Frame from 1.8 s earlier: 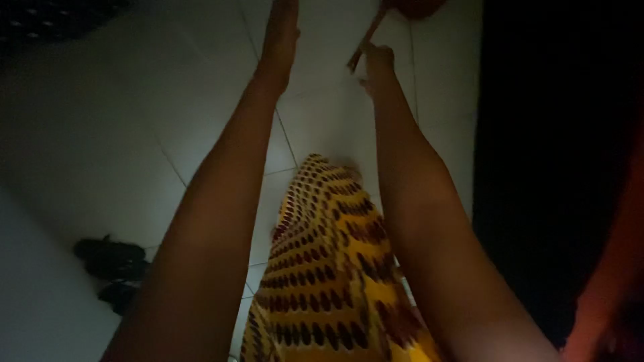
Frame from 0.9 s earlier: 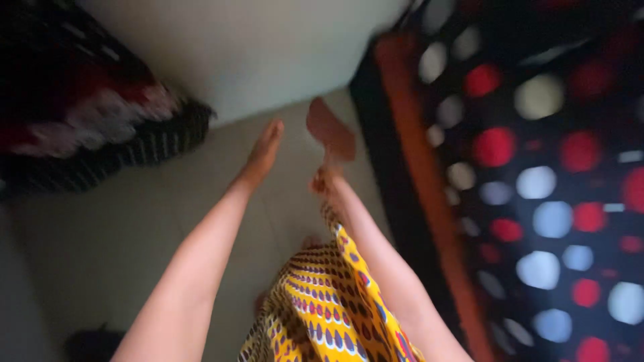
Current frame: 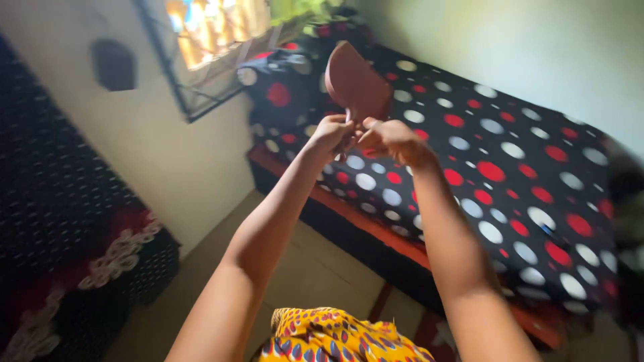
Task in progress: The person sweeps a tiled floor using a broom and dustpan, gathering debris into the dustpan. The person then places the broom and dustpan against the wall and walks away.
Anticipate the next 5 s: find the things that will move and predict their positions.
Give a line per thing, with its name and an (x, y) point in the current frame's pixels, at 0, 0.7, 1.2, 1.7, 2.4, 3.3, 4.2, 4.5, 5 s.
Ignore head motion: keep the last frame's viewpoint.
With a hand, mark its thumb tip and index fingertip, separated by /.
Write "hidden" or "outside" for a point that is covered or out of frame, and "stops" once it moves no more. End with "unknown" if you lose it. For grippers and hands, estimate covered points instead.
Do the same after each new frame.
pink plastic dustpan: (356, 88) outside outside outside outside outside outside outside outside
left hand: (355, 124)/(358, 122) outside outside outside outside outside outside outside outside
right hand: (365, 118)/(358, 138) outside outside outside outside unknown

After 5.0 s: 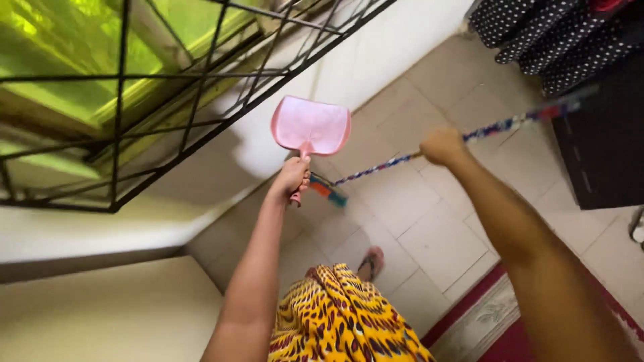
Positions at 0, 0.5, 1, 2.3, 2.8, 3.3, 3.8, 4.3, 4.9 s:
pink plastic dustpan: (311, 128) (328, 130) (364, 101) (375, 88) (371, 83) (378, 87) (396, 71) (402, 67) (412, 51)
broom with blue floral handle: (411, 157) (425, 178) (483, 152) (476, 155) (502, 129) (458, 130) (475, 122) (513, 123) (520, 115)
left hand: (309, 157)/(308, 164) (329, 156)/(327, 164) (358, 125)/(359, 139) (374, 111)/(374, 123) (372, 106)/(374, 117) (376, 108)/(377, 119) (390, 94)/(390, 105) (398, 86)/(398, 100) (402, 75)/(399, 87)
right hand: (429, 148)/(428, 152) (429, 176)/(436, 179) (497, 149)/(495, 151) (491, 151)/(489, 153) (528, 126)/(518, 126) (469, 127)/(462, 128) (490, 118)/(482, 119) (528, 116)/(526, 123) (528, 102)/(526, 114)

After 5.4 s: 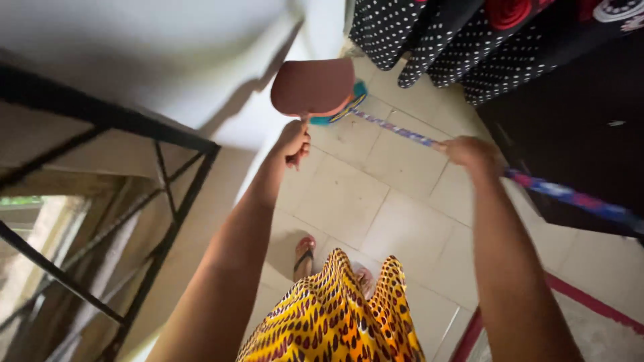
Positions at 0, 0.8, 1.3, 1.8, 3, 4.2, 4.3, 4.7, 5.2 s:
pink plastic dustpan: (312, 89) (323, 83) (327, 88) (336, 100) (371, 101) (328, 95) (325, 88) (318, 98) (315, 90)
broom with blue floral handle: (437, 145) (473, 128) (454, 141) (441, 151) (478, 177) (481, 196) (486, 186) (419, 142) (468, 207)
left hand: (308, 122)/(307, 134) (320, 105)/(316, 123) (324, 113)/(323, 126) (336, 124)/(334, 137) (361, 125)/(358, 136) (326, 115)/(320, 131) (323, 108)/(318, 127) (314, 118)/(314, 132) (312, 110)/(311, 125)
right hand: (447, 146)/(441, 146) (478, 135)/(507, 144) (460, 158)/(466, 154) (448, 163)/(447, 155) (487, 186)/(481, 189) (488, 206)/(488, 202) (497, 195)/(504, 221) (422, 150)/(422, 148) (484, 218)/(476, 210)

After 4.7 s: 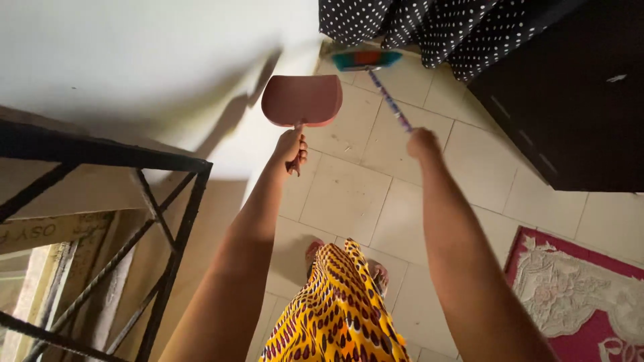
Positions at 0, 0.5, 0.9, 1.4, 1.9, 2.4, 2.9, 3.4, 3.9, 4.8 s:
pink plastic dustpan: (302, 103) (298, 94) (290, 99) (292, 142) (275, 149) (290, 148) (282, 146) (280, 154) (278, 156) (315, 159)
broom with blue floral handle: (411, 131) (473, 191) (412, 147) (461, 196) (402, 196) (476, 198) (425, 199) (463, 156) (445, 159) (423, 196)
left hand: (301, 123)/(303, 137) (298, 115)/(299, 130) (293, 121)/(295, 136) (294, 166)/(300, 179) (279, 174)/(283, 186) (294, 172)/(297, 185) (287, 171)/(290, 185) (285, 176)/(285, 192) (281, 178)/(286, 190) (311, 179)/(310, 190)
right hand: (416, 139)/(415, 137) (491, 200)/(482, 192) (426, 160)/(426, 162) (474, 206)/(463, 196) (407, 198)/(408, 202) (503, 207)/(501, 207) (438, 196)/(424, 198) (490, 162)/(471, 148) (454, 157)/(453, 161) (427, 209)/(428, 201)

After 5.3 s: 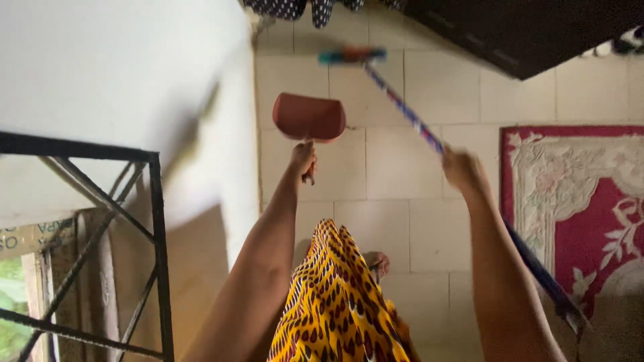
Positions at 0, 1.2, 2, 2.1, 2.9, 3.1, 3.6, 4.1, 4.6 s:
pink plastic dustpan: (309, 119) (351, 153) (323, 180) (326, 185) (346, 189) (349, 185) (350, 174) (350, 190) (355, 197)
broom with blue floral handle: (439, 147) (456, 155) (425, 174) (420, 170) (416, 152) (419, 156) (411, 156) (401, 154) (403, 137)
left hand: (312, 142)/(315, 153) (350, 173)/(352, 192) (327, 196)/(329, 211) (328, 200)/(334, 213) (356, 207)/(357, 212) (359, 206)/(360, 213) (355, 209)/(360, 210) (354, 209)/(359, 217) (360, 212)/(365, 224)
right hand: (449, 159)/(443, 149) (462, 165)/(464, 168) (440, 210)/(442, 206) (426, 187)/(444, 171) (436, 179)/(448, 184) (441, 182)/(444, 182) (438, 190)/(438, 185) (428, 187)/(434, 194) (415, 152)/(420, 149)

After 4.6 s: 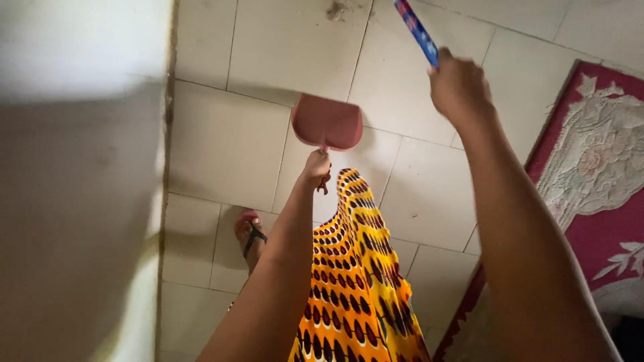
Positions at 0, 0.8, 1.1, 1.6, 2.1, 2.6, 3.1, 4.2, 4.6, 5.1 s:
pink plastic dustpan: (327, 124) (327, 81) (334, 85) (338, 77) (338, 80) (335, 78) (335, 78) (335, 97) (317, 100) (258, 104)
broom with blue floral handle: (423, 38) (427, 103) (412, 168) (430, 136) (423, 138) (421, 111) (402, 69) (430, 166) (426, 91) (457, 127)
left hand: (328, 145)/(330, 163) (322, 117)/(328, 120) (327, 120)/(336, 112) (330, 116)/(334, 121) (334, 117)/(335, 120) (329, 115)/(331, 117) (322, 119)/(332, 115) (320, 139)/(333, 132) (303, 148)/(310, 146) (262, 156)/(266, 146)
right hand: (431, 69)/(441, 66) (451, 168)/(462, 139) (456, 259)/(459, 247) (437, 186)/(438, 181) (421, 172)/(421, 167) (427, 128)/(422, 130) (414, 90)/(411, 71) (449, 200)/(441, 165) (434, 109)/(430, 71) (498, 150)/(469, 120)

